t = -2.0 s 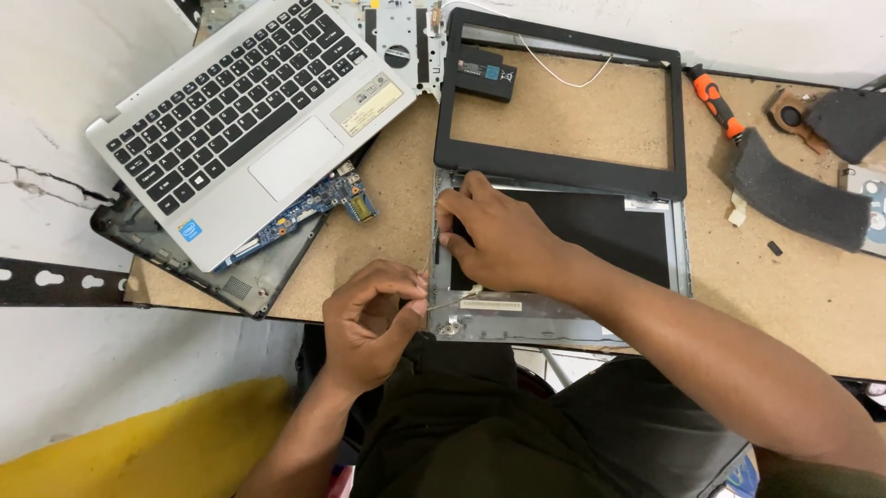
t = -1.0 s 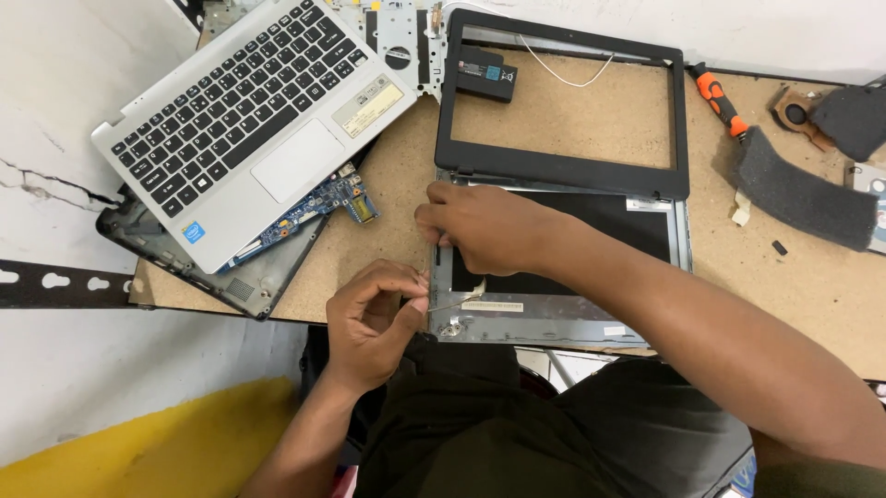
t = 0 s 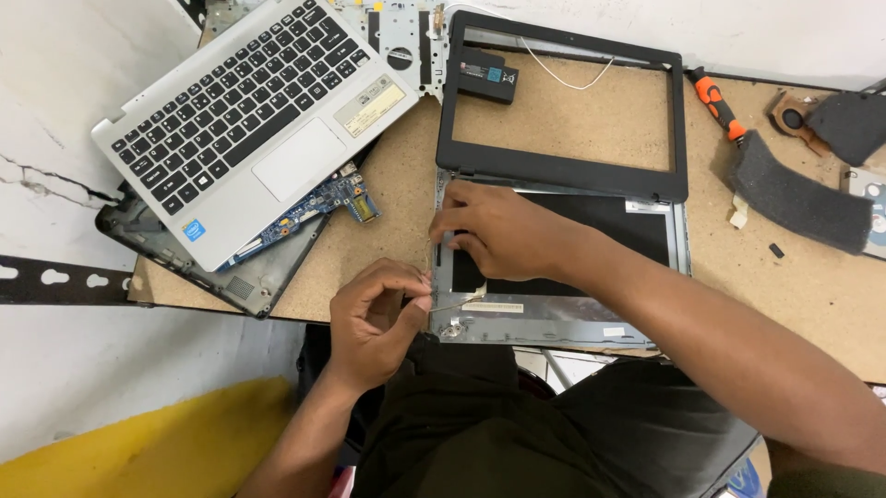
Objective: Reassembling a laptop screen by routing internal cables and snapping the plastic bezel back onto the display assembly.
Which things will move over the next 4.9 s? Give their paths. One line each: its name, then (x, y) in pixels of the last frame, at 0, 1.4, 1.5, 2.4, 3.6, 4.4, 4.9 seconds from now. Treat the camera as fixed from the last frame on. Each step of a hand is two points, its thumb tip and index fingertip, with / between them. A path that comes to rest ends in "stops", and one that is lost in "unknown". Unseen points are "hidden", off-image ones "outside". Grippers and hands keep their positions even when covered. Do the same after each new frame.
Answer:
thin display cable with taped connector: (444, 306) (444, 309) (446, 308) (466, 311) stops
left hand: (429, 292)/(429, 292) (430, 292)/(432, 292) (430, 292)/(432, 292) (454, 294)/(462, 296) stops

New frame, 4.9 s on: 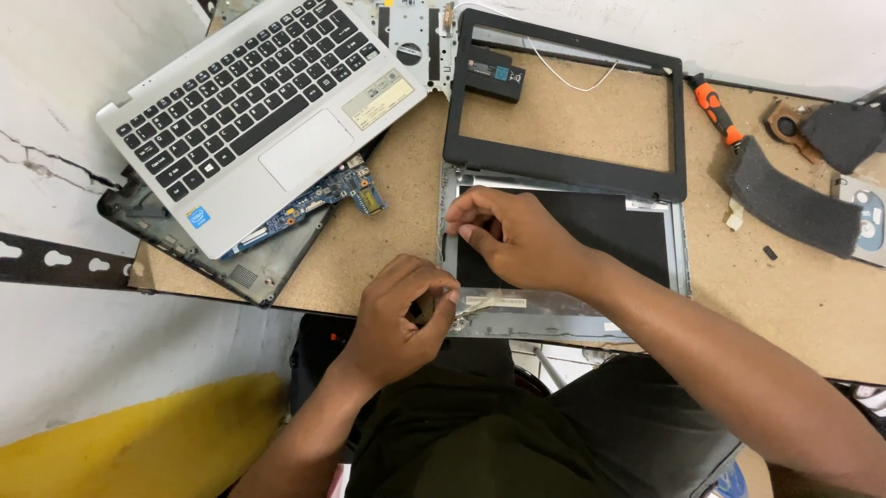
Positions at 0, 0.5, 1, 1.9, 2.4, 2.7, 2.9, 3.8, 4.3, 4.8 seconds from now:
left hand: (454, 285)/(464, 287) (455, 287)/(465, 289) (453, 287)/(464, 288) (454, 287)/(464, 289) (446, 288)/(454, 287) (442, 285)/(454, 285) (443, 285)/(454, 285) (431, 270)/(431, 266) (434, 265)/(430, 254) (428, 262)/(428, 261)
right hand: (463, 229)/(448, 225) (459, 230)/(446, 229) (461, 239)/(457, 237) (456, 245)/(460, 249) (460, 230)/(441, 226) (460, 233)/(442, 233) (461, 232)/(441, 233) (464, 232)/(456, 241) (464, 227)/(447, 226) (462, 235)/(454, 240)

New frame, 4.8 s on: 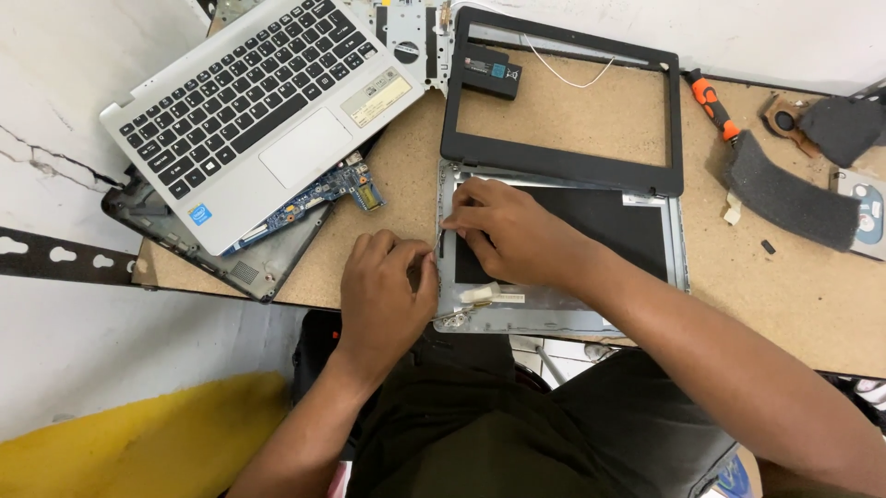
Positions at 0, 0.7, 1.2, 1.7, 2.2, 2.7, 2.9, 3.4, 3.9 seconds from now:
left hand: (427, 257)/(427, 256) (420, 260)/(426, 261) (420, 265)/(431, 256) (422, 258)/(436, 249) (421, 262)/(438, 245) (424, 264)/(438, 248) (427, 268)/(441, 252) (418, 272)/(438, 254) (424, 277)/(439, 257)

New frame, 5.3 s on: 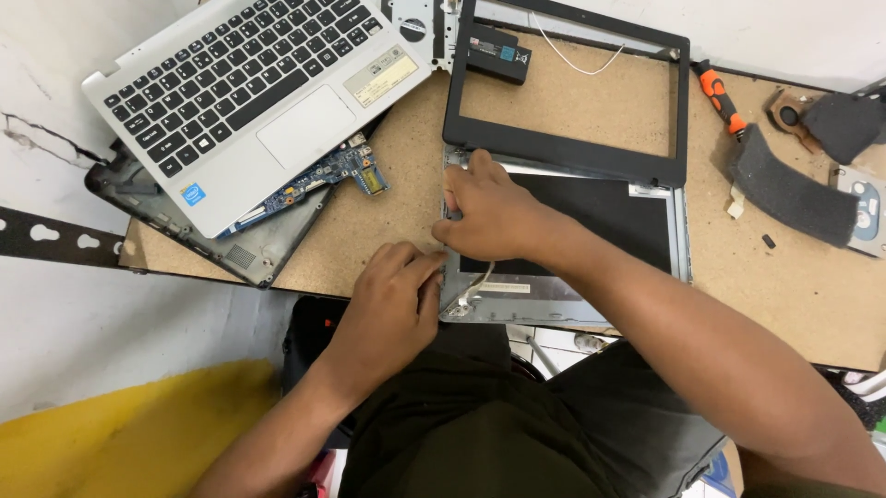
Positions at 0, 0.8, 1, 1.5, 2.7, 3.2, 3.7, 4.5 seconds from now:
left hand: (437, 276)/(451, 258) (423, 278)/(444, 253) (424, 278)/(447, 254) (425, 282)/(446, 257) (431, 266)/(443, 260) (435, 234)/(436, 230) (444, 238)/(436, 253) (437, 238)/(428, 257)

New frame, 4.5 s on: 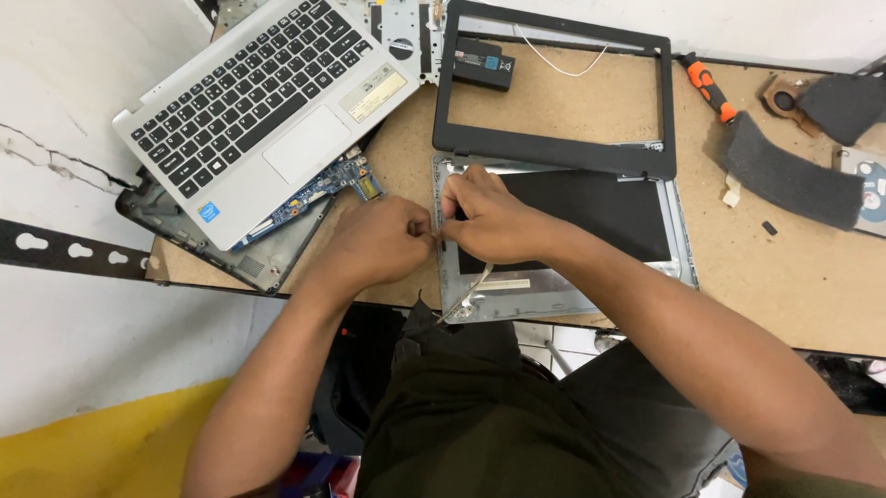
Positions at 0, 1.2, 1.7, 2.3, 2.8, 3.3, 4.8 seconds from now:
left hand: (427, 241)/(421, 260) (434, 242)/(422, 255) (433, 242)/(430, 255) (449, 282)/(438, 262) (427, 276)/(440, 256) (423, 271)/(440, 255) (422, 271)/(438, 265)
right hand: (443, 227)/(453, 221) (438, 224)/(453, 223) (441, 226)/(452, 223) (462, 244)/(454, 231) (453, 251)/(451, 233) (454, 250)/(449, 233) (444, 243)/(450, 227)

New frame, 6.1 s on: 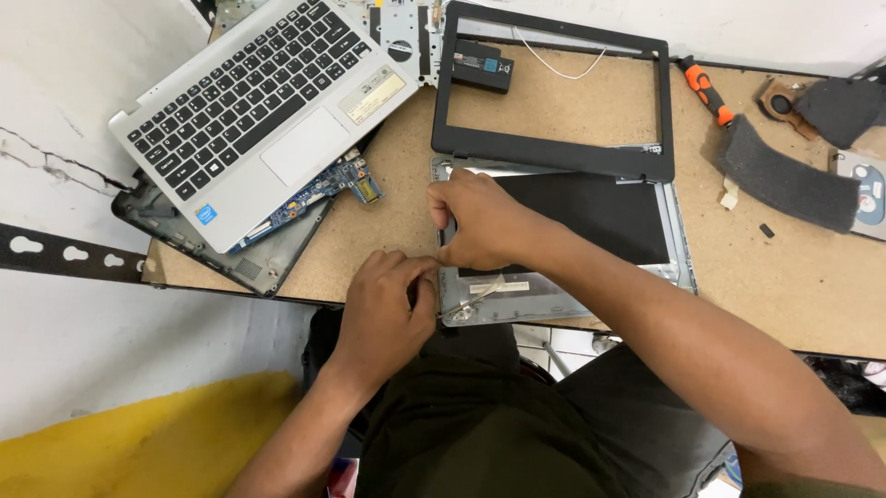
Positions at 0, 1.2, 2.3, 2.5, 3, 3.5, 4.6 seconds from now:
right hand: (444, 253)/(446, 230) (449, 256)/(449, 245) (454, 265)/(451, 261) (457, 257)/(452, 252) stops

